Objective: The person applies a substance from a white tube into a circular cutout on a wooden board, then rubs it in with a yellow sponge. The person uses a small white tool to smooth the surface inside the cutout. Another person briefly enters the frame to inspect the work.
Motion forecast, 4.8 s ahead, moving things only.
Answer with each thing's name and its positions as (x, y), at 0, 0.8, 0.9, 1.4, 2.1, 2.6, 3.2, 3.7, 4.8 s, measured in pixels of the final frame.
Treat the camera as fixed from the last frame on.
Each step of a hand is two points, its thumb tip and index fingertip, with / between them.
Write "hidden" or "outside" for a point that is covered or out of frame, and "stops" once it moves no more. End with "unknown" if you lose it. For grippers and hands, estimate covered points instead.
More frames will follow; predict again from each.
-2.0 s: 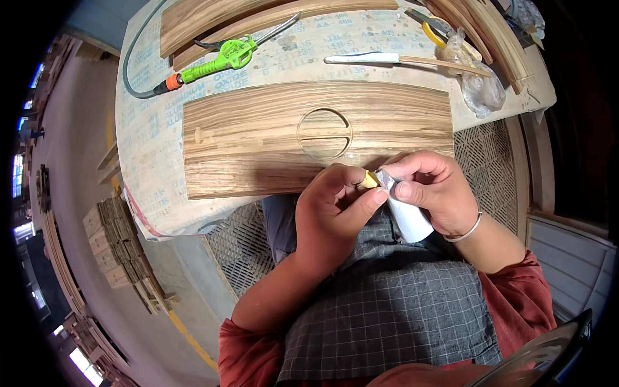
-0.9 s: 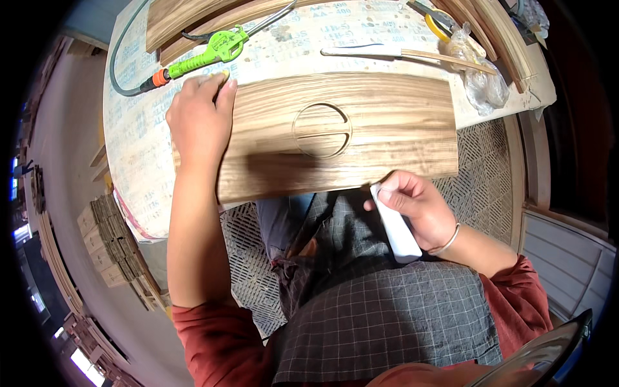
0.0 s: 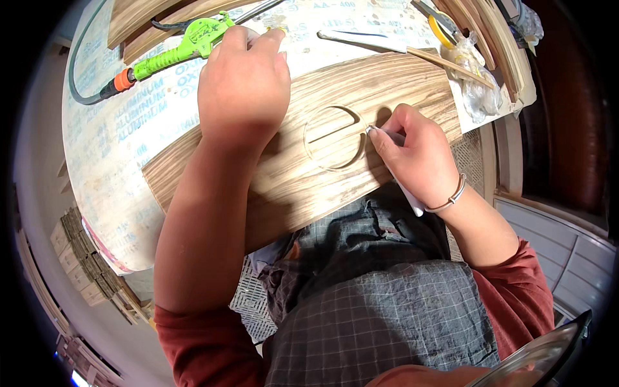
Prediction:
folded white sandpaper: (399, 174) (386, 121) (393, 139) (382, 115) (373, 101) (380, 101) (371, 93) (331, 97) hidden
right hand: (373, 134)/(389, 137) (364, 117)/(379, 121) (369, 130)/(383, 133) (358, 111)/(374, 113) (346, 104)/(363, 100) (351, 106)/(371, 104) (344, 105)/(360, 95) (323, 107)/(336, 97) (316, 116)/(322, 107)

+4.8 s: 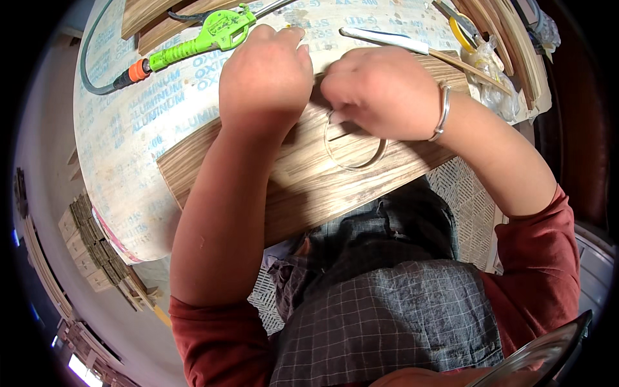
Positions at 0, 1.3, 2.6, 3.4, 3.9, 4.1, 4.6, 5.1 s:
wooden board with circular cutout: (333, 145) (333, 145) (350, 155) (338, 159) stops
folded white sandpaper: hidden (408, 200) (294, 171) (300, 145) (296, 143) (295, 150) (290, 187) (293, 186)
left hand: (302, 48)/(294, 39) (385, 161)/(385, 135) (302, 160)/(291, 169) (309, 147)/(296, 147) (310, 141)/(296, 145) (308, 144)/(294, 150) (301, 173)/(291, 185) (302, 173)/(291, 184)
right hand: (339, 113)/(346, 104) (384, 145)/(358, 90) (386, 104)/(384, 86) (379, 111)/(378, 93) stops

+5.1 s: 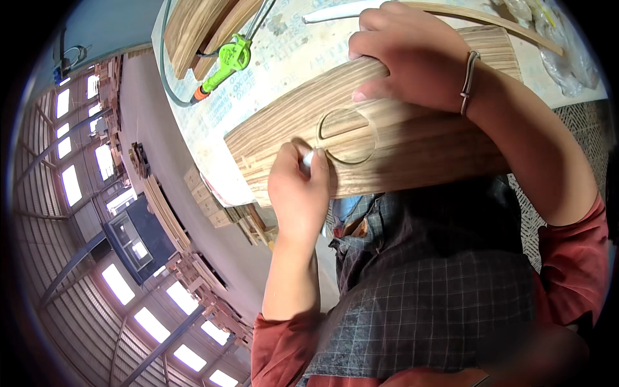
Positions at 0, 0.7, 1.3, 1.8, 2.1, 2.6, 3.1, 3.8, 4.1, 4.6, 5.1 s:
folded white sandpaper: (308, 160) (332, 134) (326, 138) (355, 127) (348, 129) (337, 133) (327, 136) hidden hidden hidden hidden
left hand: (316, 149)/(306, 158) (327, 139)/(324, 130) (323, 140)/(321, 130) (344, 131)/(345, 122) (340, 133)/(343, 124) (346, 131)/(347, 123) (319, 141)/(317, 133) (344, 151)/(348, 136) (354, 150)/(360, 135) (319, 159)/(317, 146) (343, 153)/(355, 138)
right hand: (374, 80)/(377, 59) (371, 84)/(371, 56) (367, 82)/(368, 56) (370, 72)/(375, 69) (378, 78)/(377, 74) (369, 81)/(368, 59) (365, 79)/(367, 58) (374, 75)/(383, 71) (363, 75)/(366, 58) (370, 86)/(379, 72) (367, 71)/(379, 64)

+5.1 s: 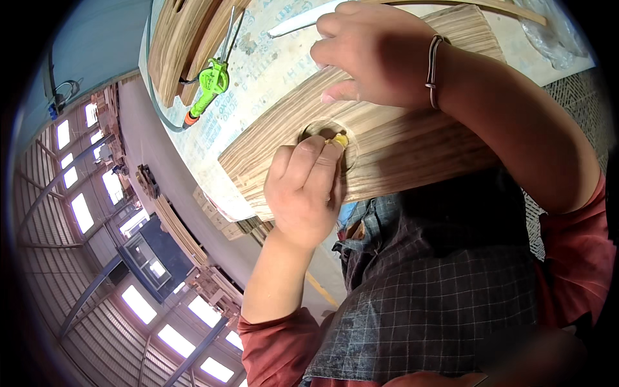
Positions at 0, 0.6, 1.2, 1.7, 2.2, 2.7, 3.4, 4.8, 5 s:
folded white sandpaper: hidden hidden hidden (293, 160) (294, 160) (321, 143) hidden (298, 157) (311, 151)
left hand: (326, 160)/(333, 145) (326, 164)/(332, 142) (300, 166)/(302, 156) (302, 162)/(294, 151) (304, 159)/(299, 149) (321, 149)/(316, 140) (322, 152)/(320, 142) (304, 156)/(299, 146) (317, 152)/(312, 143)
right hand: (334, 76)/(347, 66) (343, 70)/(339, 58) (346, 74)/(347, 65) (334, 74)/(340, 61) (341, 75)/(342, 70) (333, 79)/(337, 64) (349, 78)/(352, 69) (338, 79)/(342, 63) (335, 82)/(337, 68)

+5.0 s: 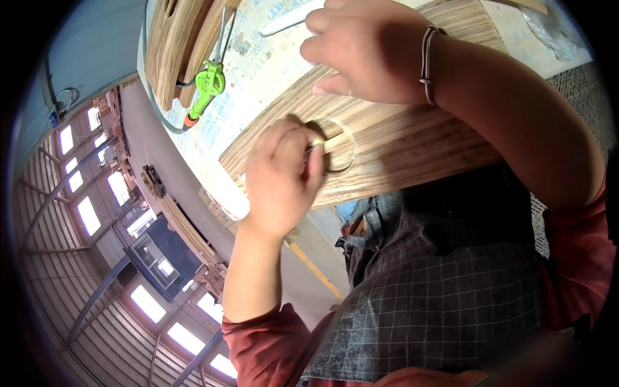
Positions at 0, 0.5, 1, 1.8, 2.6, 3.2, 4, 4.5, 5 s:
folded white sandpaper: (309, 148) (326, 136) hidden hidden hidden hidden (345, 229) (352, 205) (347, 233)
left hand: (316, 149)/(310, 140) (327, 139)/(323, 131) (322, 149)/(317, 142) (322, 146)/(320, 140) (323, 147)/(320, 141) (302, 159)/(297, 152) (327, 191)/(317, 161) (341, 195)/(322, 170) (356, 211)/(293, 158)
right hand: (331, 77)/(333, 63) (324, 78)/(327, 67) (328, 74)/(336, 62) (336, 76)/(338, 59) (346, 70)/(352, 61) (336, 72)/(345, 56) (323, 207)/(313, 169) (326, 188)/(330, 164) (324, 214)/(324, 209)

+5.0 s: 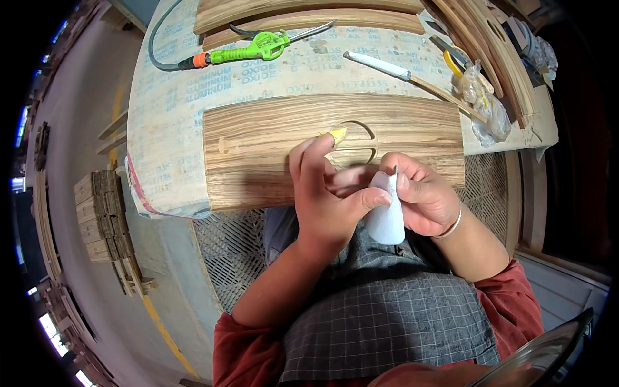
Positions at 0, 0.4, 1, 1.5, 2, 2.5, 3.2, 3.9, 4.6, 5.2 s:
folded white sandpaper: (386, 210) (405, 148) (369, 145) (362, 145) (336, 148) (365, 146) (378, 150) (369, 156) (337, 157) (367, 152)
left hand: (385, 198)/(340, 141) (326, 163)/(311, 145) (283, 118)/(283, 94) (283, 117)/(284, 94) (284, 120)/(282, 97) stops
right hand: (400, 172)/(385, 177) (388, 159)/(389, 153) (375, 145)/(375, 143) (370, 146)/(365, 143) (350, 145)/(349, 144) (377, 150)/(373, 145) (383, 157)/(379, 149) (376, 156)/(381, 154) (351, 155)/(353, 156) (362, 152)/(365, 152)

